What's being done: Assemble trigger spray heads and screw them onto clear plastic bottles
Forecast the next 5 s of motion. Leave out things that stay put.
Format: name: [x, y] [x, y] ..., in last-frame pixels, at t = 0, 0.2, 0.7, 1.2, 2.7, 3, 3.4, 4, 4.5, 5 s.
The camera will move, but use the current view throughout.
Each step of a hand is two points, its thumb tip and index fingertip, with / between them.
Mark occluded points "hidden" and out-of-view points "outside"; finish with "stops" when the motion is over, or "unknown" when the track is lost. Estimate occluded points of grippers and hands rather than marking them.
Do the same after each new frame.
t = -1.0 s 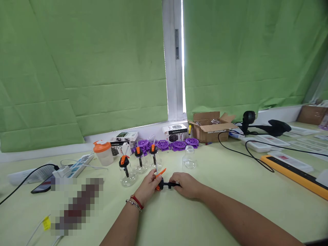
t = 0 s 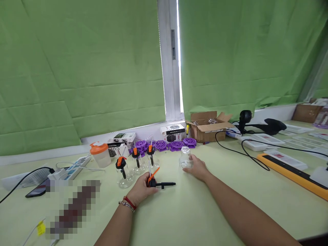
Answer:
clear plastic bottle: [186, 159] [186, 162] [190, 166] [186, 171] [174, 179] stops
right hand: [185, 168]/[188, 155] [189, 174]/[188, 156] [199, 175]/[189, 157] [196, 181]/[185, 161] [182, 192]/[172, 168] stops

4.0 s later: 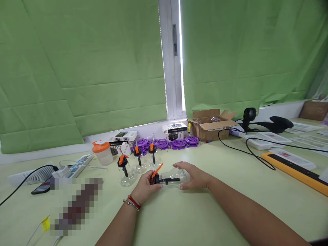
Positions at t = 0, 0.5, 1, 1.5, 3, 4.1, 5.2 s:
black and orange trigger spray head: [157, 178] [157, 178] [158, 178] [158, 179] [160, 180] [161, 179] [155, 171]
left hand: [163, 186]/[159, 178] [163, 186]/[159, 177] [164, 186]/[159, 178] [164, 187]/[160, 179] [166, 187]/[161, 180] [167, 187]/[162, 180] [156, 173]/[155, 174]
right hand: [183, 191]/[174, 166] [183, 191]/[174, 167] [183, 191]/[174, 167] [183, 190]/[175, 166] [180, 167]/[179, 174] [181, 161]/[180, 171] [180, 183]/[177, 163]

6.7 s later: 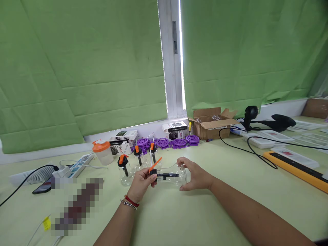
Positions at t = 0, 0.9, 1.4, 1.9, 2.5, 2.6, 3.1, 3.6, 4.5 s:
right hand: [182, 190]/[179, 166] [182, 161]/[180, 174] [182, 163]/[178, 159] [180, 173]/[177, 160] [182, 162]/[177, 169] [182, 163]/[176, 164] [181, 173]/[176, 159] [182, 163]/[178, 172] [181, 171]/[176, 160]

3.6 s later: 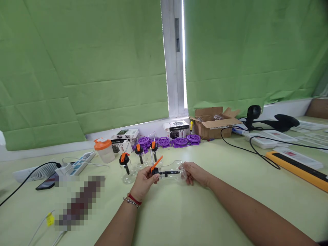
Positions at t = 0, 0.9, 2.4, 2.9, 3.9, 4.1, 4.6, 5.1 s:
right hand: [183, 162]/[179, 171] [182, 170]/[177, 159] [181, 169]/[178, 171] [181, 176]/[177, 159] [182, 176]/[178, 160] [181, 172]/[178, 164] [182, 165]/[180, 171] [182, 176]/[177, 163]

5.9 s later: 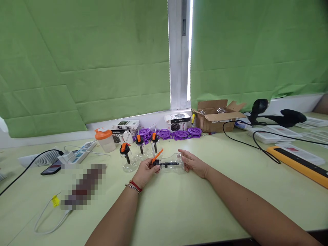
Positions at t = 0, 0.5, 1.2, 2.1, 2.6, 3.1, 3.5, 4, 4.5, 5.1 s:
right hand: [182, 157]/[178, 153] [180, 162]/[177, 154] [180, 166]/[178, 151] [181, 163]/[178, 150] [180, 161]/[176, 159] [181, 159]/[177, 157] [181, 168]/[177, 153] [179, 161]/[176, 160] [180, 160]/[180, 163] [179, 159]/[180, 163]

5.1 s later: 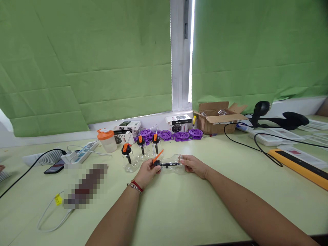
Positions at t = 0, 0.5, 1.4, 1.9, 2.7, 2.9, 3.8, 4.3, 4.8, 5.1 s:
black and orange trigger spray head: [158, 163] [158, 163] [163, 157] [179, 143] [178, 140] [176, 138] stops
clear plastic bottle: [174, 164] [174, 164] [176, 161] [179, 156] [177, 153] [176, 150] stops
assembled clear spray bottle: [129, 159] [129, 159] [129, 159] [129, 159] [127, 156] [128, 154] [137, 150] [137, 150] [135, 151] [135, 152]
assembled clear spray bottle: [142, 150] [142, 150] [142, 150] [142, 150] [142, 150] [142, 150] [150, 147] stops
assembled clear spray bottle: [156, 148] [156, 148] [156, 148] [156, 148] [156, 148] [156, 148] [164, 146] stops
left hand: [162, 166]/[160, 165] [162, 167]/[160, 165] [166, 168]/[162, 157] [156, 161]/[153, 153] [136, 156]/[117, 156] [136, 155]/[123, 154] [142, 155]/[132, 151] [143, 156]/[131, 151] [141, 157]/[130, 154] [141, 157]/[129, 151]
right hand: [180, 161]/[181, 164] [181, 161]/[181, 164] [177, 169]/[177, 151] [178, 160]/[183, 150] [177, 156]/[182, 146] [176, 153]/[180, 144] [179, 151]/[183, 143] [178, 153]/[184, 142] [182, 149]/[186, 141] [181, 152]/[185, 142]

